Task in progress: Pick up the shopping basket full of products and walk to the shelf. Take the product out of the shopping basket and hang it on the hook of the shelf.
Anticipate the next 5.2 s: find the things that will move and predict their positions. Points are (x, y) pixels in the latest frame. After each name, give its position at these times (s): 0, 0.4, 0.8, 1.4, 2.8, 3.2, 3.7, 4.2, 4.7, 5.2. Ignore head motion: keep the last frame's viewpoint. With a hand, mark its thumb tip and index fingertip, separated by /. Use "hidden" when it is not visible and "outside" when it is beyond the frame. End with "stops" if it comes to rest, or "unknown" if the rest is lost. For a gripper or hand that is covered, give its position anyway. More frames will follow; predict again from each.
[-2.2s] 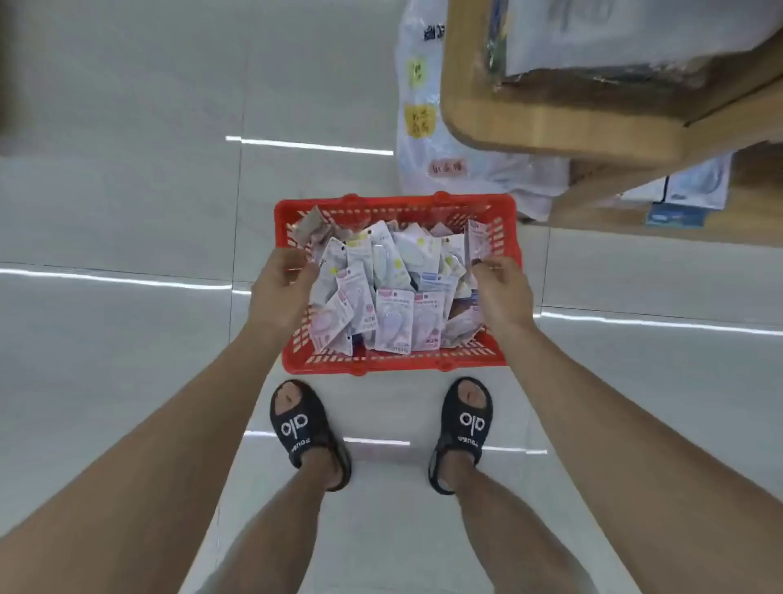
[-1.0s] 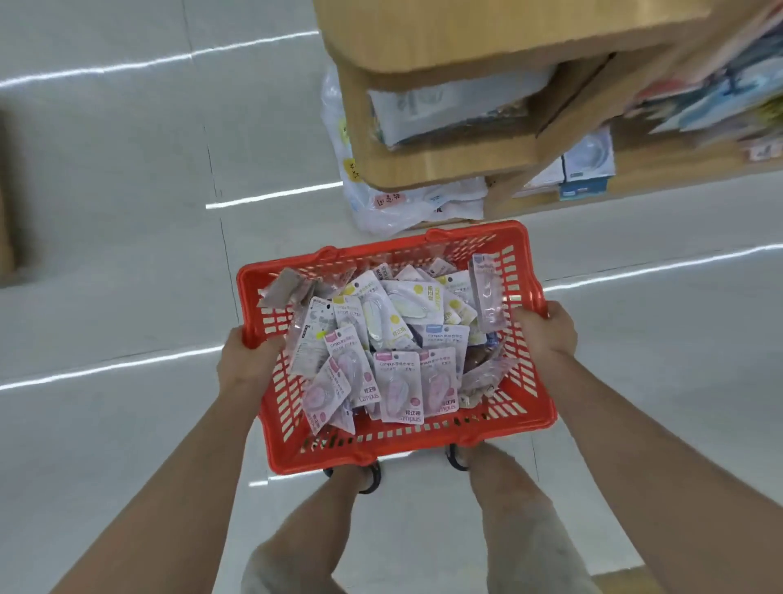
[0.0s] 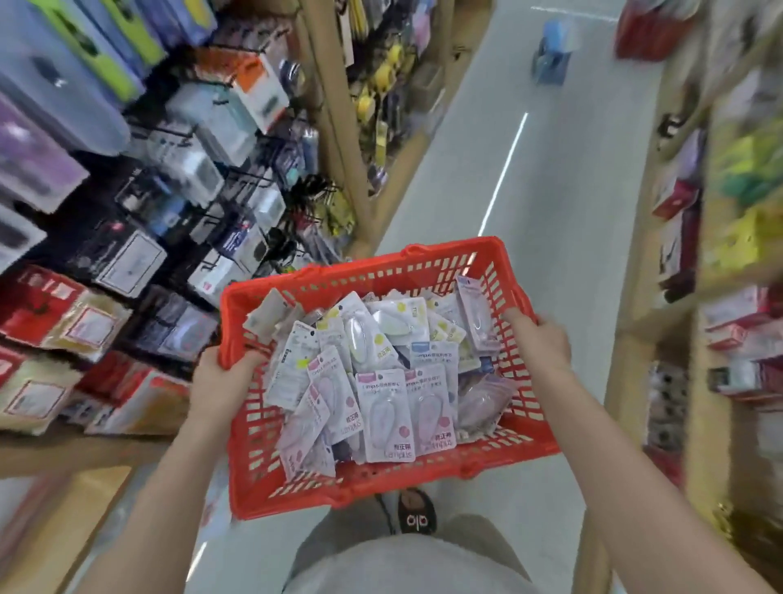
red shopping basket: (385, 377) (467, 210) (541, 73) outside outside outside outside (500, 40) stops
left hand: (260, 352)/(251, 353) (373, 168)/(360, 172) (469, 17)/(451, 35) outside outside outside (499, 13)/(498, 20) (485, 48)/(482, 57) (485, 51)/(478, 62) (497, 35)/(481, 45)
right hand: (505, 310)/(503, 322) (578, 168)/(574, 189) (648, 45)/(639, 68) outside outside outside outside (496, 13)/(499, 16) (497, 16)/(500, 15) (491, 30)/(478, 27)

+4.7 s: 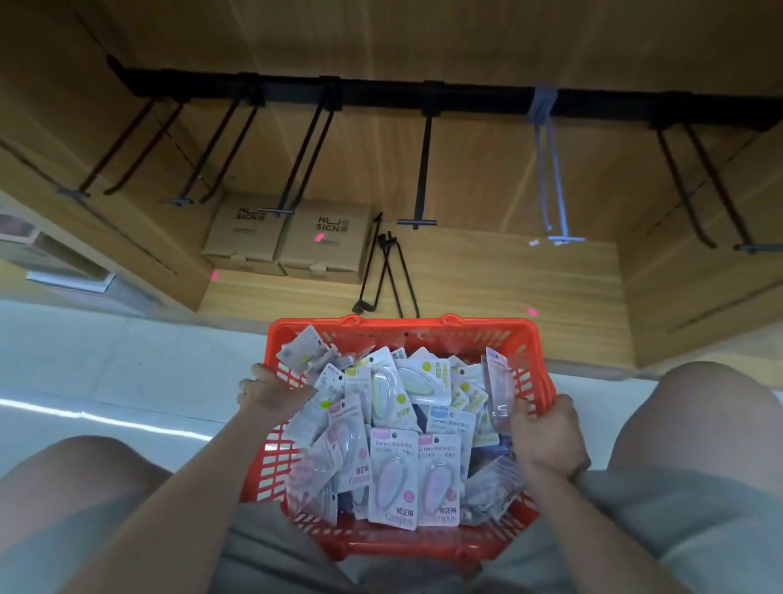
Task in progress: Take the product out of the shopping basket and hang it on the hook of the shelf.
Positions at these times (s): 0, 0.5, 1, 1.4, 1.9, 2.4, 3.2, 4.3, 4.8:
red shopping basket: (404, 435) (308, 365) stops
yellow correction tape pack: (384, 389) (384, 389) (384, 389) (371, 396) (403, 369) (355, 354) (229, 328) (39, 208) outside
yellow correction tape pack: (423, 378) (423, 378) (396, 392) (403, 399) (435, 390) (379, 379) (240, 306) (37, 156) outside
pink correction tape pack: (349, 443) (349, 443) (340, 467) (339, 484) (331, 473) (276, 416) (74, 408) outside outside
left hand: (315, 387)/(263, 372) (370, 414)/(346, 369) (372, 418)/(355, 386) (365, 422)/(345, 406) (335, 410)/(339, 408) (303, 321)/(291, 310) (263, 294)/(248, 287) (62, 180)/(64, 167) outside
right hand: (522, 400)/(544, 414) (402, 388)/(418, 342) (395, 397)/(416, 368) (403, 401)/(423, 372) (434, 379)/(441, 370) (393, 377)/(386, 353) (294, 327)/(297, 290) (182, 179)/(163, 158) outside

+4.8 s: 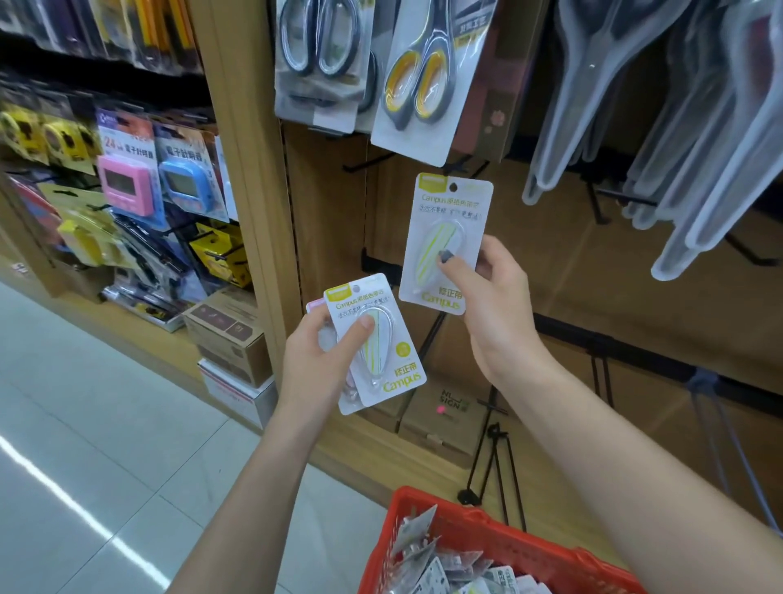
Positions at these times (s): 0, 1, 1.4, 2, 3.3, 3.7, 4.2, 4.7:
yellow correction tape pack: (374, 339) (389, 331) (384, 330) (412, 330) (436, 247) (449, 243) (472, 215) (475, 210)
yellow correction tape pack: (444, 242) (469, 205) (485, 194) (485, 194) (485, 194) (485, 194) hidden hidden
pink correction tape pack: (343, 361) (356, 354) (349, 348) (350, 345) (352, 217) (356, 216) (395, 201) (403, 190)
left hand: (363, 316)/(361, 307) (380, 309)/(376, 305) (380, 308)/(370, 299) (355, 348)/(328, 306) (344, 196)/(329, 188) (346, 197)/(332, 192) (390, 181)/(370, 177) (399, 241)/(375, 217)
right hand: (444, 260)/(443, 240) (466, 206)/(468, 217) (406, 275)/(388, 297) (409, 331)/(418, 322) (438, 245)/(447, 235) (452, 238)/(461, 231) (473, 200)/(484, 204) (475, 266)/(496, 263)

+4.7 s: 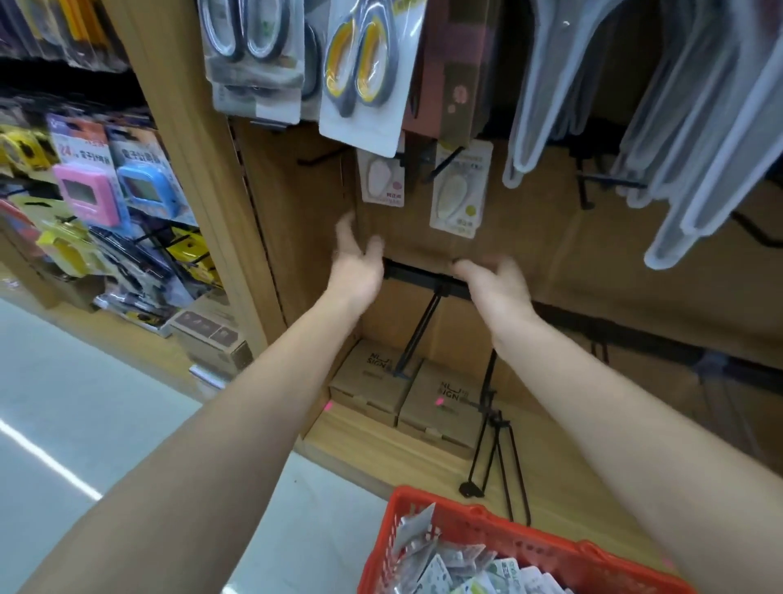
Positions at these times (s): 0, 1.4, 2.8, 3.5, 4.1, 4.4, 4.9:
pink correction tape pack: hidden outside outside (396, 398) (337, 377) (275, 278) (236, 228)
pink correction tape pack: hidden outside outside (329, 393) (306, 356) (268, 334) (277, 334)
pink correction tape pack: hidden outside outside (410, 410) (322, 335) (298, 334) hidden
left hand: (374, 234)/(348, 209) outside (469, 580)/(475, 572) (322, 350)/(329, 356) (286, 317)/(297, 310) (237, 302)/(248, 295) (243, 300)/(257, 300)
right hand: (455, 256)/(480, 250) outside outside (404, 382)/(414, 362) (358, 353)/(349, 322) (308, 247)/(310, 223) (289, 190)/(294, 178)

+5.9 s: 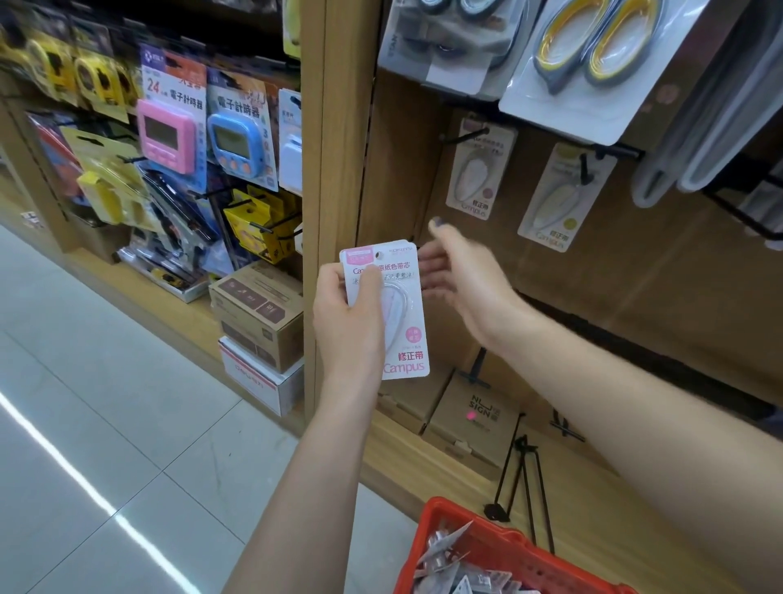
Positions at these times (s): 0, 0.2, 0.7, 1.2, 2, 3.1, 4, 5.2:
pink correction tape pack: (385, 311) (383, 316) (438, 222) (427, 197) (491, 157) (491, 157) hidden hidden
pink correction tape pack: hidden hidden (364, 309) (371, 309) (381, 284) (439, 188) (467, 182) hidden
left hand: (368, 264)/(367, 279) (366, 265)/(364, 277) (339, 275)/(343, 277) (356, 275)/(351, 274) (367, 261)/(358, 259) (337, 242)/(321, 187) (335, 247)/(320, 190) outside
right hand: (427, 225)/(417, 254) (380, 288)/(398, 285) (442, 201)/(448, 183) (439, 166)/(447, 158) (438, 199)/(447, 208) (450, 193)/(456, 183) (466, 177)/(472, 194) outside

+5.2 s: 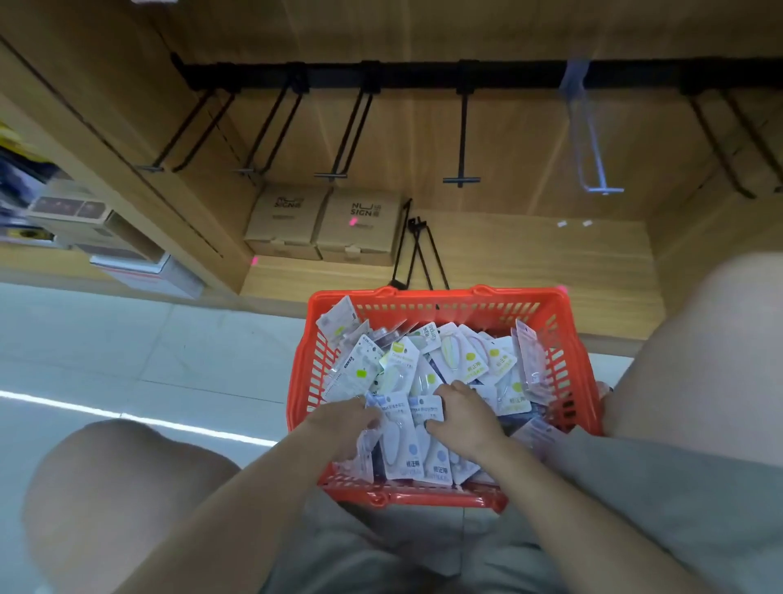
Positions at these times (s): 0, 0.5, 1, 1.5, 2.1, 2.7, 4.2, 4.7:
blue correction tape pack: (361, 443) (362, 431) (364, 438) (358, 422) (400, 392) (395, 385) (246, 214) (245, 177)
bunch of blue correction tape packs: (411, 437) (413, 441) (409, 436) (420, 414) (452, 399) (438, 385) (327, 170) (290, 109)
left hand: (347, 444)/(372, 424) (360, 410)/(364, 394) (370, 417)/(379, 399) (360, 399)/(355, 397) (400, 361)/(397, 352) (399, 354)/(406, 351) (242, 124)/(237, 135) (241, 79)/(233, 97)
right hand: (426, 418)/(434, 396) (400, 423)/(434, 396) (419, 430)/(424, 399) (429, 408)/(440, 386) (466, 397)/(470, 377) (454, 388)/(449, 368) (312, 110)/(328, 99) (302, 87)/(268, 90)

